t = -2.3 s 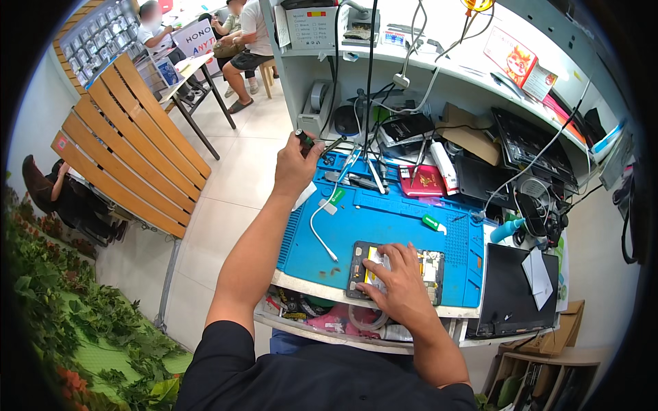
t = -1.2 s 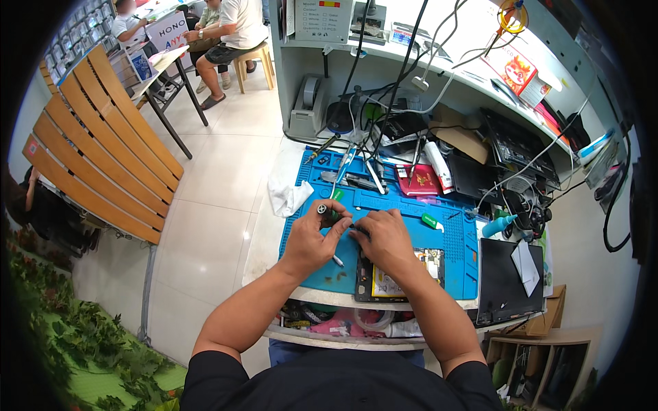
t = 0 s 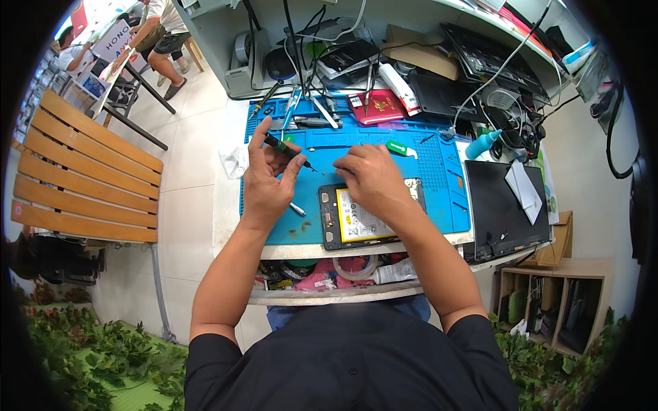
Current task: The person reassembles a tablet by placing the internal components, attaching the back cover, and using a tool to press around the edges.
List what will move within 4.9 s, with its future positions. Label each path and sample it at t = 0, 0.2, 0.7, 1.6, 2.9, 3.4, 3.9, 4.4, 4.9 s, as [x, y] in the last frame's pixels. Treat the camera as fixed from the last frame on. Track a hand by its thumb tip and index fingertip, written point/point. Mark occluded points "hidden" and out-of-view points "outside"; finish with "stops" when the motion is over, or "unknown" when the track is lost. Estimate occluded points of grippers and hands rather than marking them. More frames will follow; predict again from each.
black and green precision screwdriver: [287, 151] [278, 150] [292, 153] [286, 154] [275, 157] [273, 161] [289, 217] [289, 223] [292, 224]
left hand: [301, 158]/[264, 120] [294, 156]/[254, 119] [305, 161]/[269, 122] [302, 160]/[268, 126] [294, 152]/[259, 130] [289, 155]/[255, 132] [304, 213]/[269, 182] [303, 222]/[269, 190] [305, 223]/[273, 191]
right hand: [340, 173]/[338, 168] [325, 177]/[326, 174] [339, 168]/[334, 166] [342, 190]/[340, 181] [323, 171]/[324, 168] [342, 182]/[340, 180] [351, 271]/[352, 268] [344, 267]/[346, 259] [346, 259]/[336, 245]

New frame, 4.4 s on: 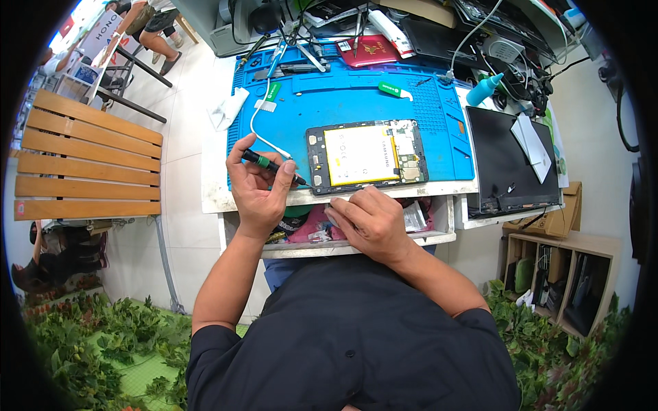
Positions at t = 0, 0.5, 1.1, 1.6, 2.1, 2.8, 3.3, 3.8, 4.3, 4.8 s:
black and green precision screwdriver: [275, 167] [278, 169] [272, 174] [277, 174] [300, 182] [309, 181] [316, 181] [245, 123] [260, 94] [195, 64]
left hand: [290, 166]/[253, 135] [292, 167]/[256, 136] [288, 171]/[248, 142] [295, 174]/[257, 146] [310, 194]/[312, 180] [311, 188]/[329, 172] [307, 188]/[330, 170] [261, 124]/[252, 114] [273, 100]/[244, 63] [212, 64]/[174, 50]
right hand: [336, 215]/[338, 205] [338, 206]/[326, 190] [336, 203]/[325, 192] [328, 216]/[323, 202] [326, 225]/[317, 200] [328, 228]/[315, 199] [327, 228]/[314, 200] [329, 236]/[319, 214] [332, 238]/[333, 237] [340, 237]/[346, 235]

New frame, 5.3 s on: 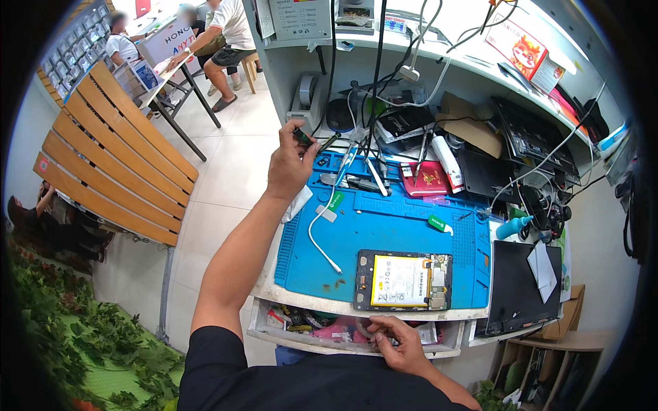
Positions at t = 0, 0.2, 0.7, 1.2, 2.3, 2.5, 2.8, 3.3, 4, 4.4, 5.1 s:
black and green precision screwdriver: [305, 140] [305, 141] [294, 154] [359, 211] [377, 236] [381, 234] [380, 220] [365, 210] [361, 211] [369, 219] [372, 221]
left hand: [316, 146]/[300, 123] [315, 147]/[299, 124] [315, 161]/[284, 128] [379, 212]/[353, 179] [391, 243]/[395, 212] [390, 246]/[406, 220] [389, 232]/[402, 204] [385, 212]/[369, 176] [382, 209]/[363, 178] [384, 221]/[372, 184] [387, 225]/[379, 190]
right hand: [377, 337]/[371, 319] [379, 337]/[372, 316] [377, 340]/[370, 327] [362, 316]/[381, 283] [368, 321]/[385, 284] [367, 322]/[386, 285] [367, 322]/[385, 286] [368, 317]/[387, 281] [366, 288]/[386, 249] [371, 291]/[387, 252] [373, 288]/[388, 253]

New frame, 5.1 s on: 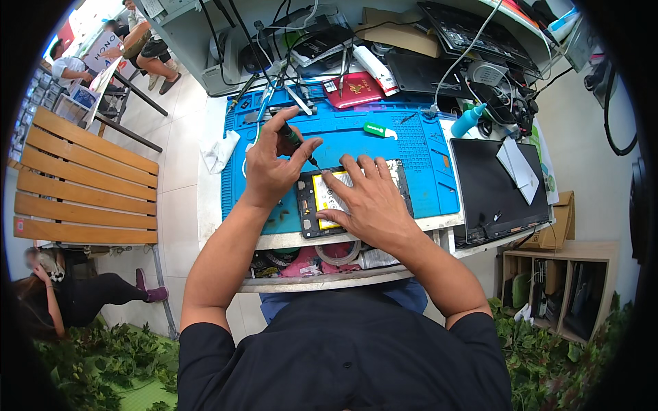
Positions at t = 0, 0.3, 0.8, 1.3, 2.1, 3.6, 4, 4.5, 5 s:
black and green precision screwdriver: [297, 143] [300, 151] [307, 155] [313, 153] [313, 144] [208, 94] [246, 177] [277, 220] [282, 217]
left hand: [316, 144]/[294, 108] [325, 154]/[308, 122] [324, 165]/[330, 150] [318, 161]/[329, 143] [322, 159]/[332, 128] [223, 96]/[188, 73] [266, 178]/[204, 144] [294, 224]/[239, 191] [300, 223]/[252, 188]
right hand: [322, 213]/[330, 173] [320, 237]/[331, 193] [316, 257]/[331, 206] [317, 260]/[330, 209] [330, 281]/[329, 244] [363, 265]/[358, 249] [345, 269]/[340, 255] [324, 244]/[309, 243] [327, 256]/[320, 236]

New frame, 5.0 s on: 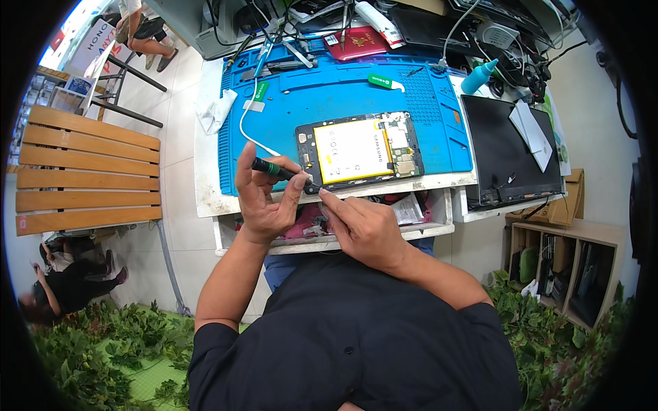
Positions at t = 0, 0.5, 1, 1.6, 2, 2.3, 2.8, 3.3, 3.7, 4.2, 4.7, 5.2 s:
black and green precision screwdriver: [282, 172] [280, 170] [278, 162] [278, 167] [283, 173] [280, 171] [275, 173] [286, 173] [299, 178] [316, 184] [299, 173] [280, 161]
left hand: [301, 179]/[248, 140] [299, 177]/[244, 138] [294, 165]/[241, 126] [300, 174]/[243, 133] [303, 180]/[247, 139] [304, 181]/[246, 139] [299, 179]/[244, 140] [307, 180]/[265, 142] [325, 191]/[323, 169] [306, 181]/[324, 166] [311, 183]/[335, 159] [292, 166]/[298, 137]
right hand: [332, 214]/[324, 192] [332, 211]/[325, 195] [326, 197]/[328, 187] [327, 195]/[329, 188] [326, 196]/[330, 190] [325, 195]/[330, 190] [320, 200]/[326, 187] [324, 199]/[329, 192] stops

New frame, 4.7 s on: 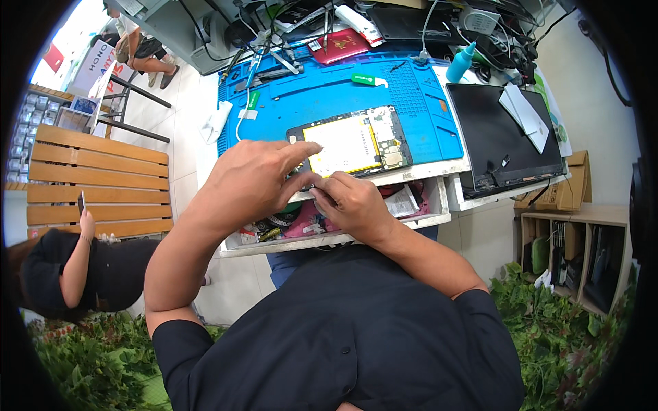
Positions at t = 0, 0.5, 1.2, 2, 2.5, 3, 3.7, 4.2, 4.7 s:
black and green precision screwdriver: [286, 171] [268, 162] [223, 186] [246, 101] [245, 108] [264, 120] stops
left hand: [300, 181]/[320, 156] [280, 166]/[283, 139] [222, 189]/[214, 179] [257, 100]/[219, 76] [260, 103]/[223, 82] [271, 108]/[248, 88] [277, 114]/[248, 91] stops
right hand: [316, 196]/[323, 192] [318, 195]/[323, 192] [321, 184]/[308, 166] [312, 205]/[307, 179] [314, 202]/[308, 178] [299, 151]/[299, 140] [313, 146]/[312, 141] [317, 155]/[313, 149] [317, 154]/[314, 148]

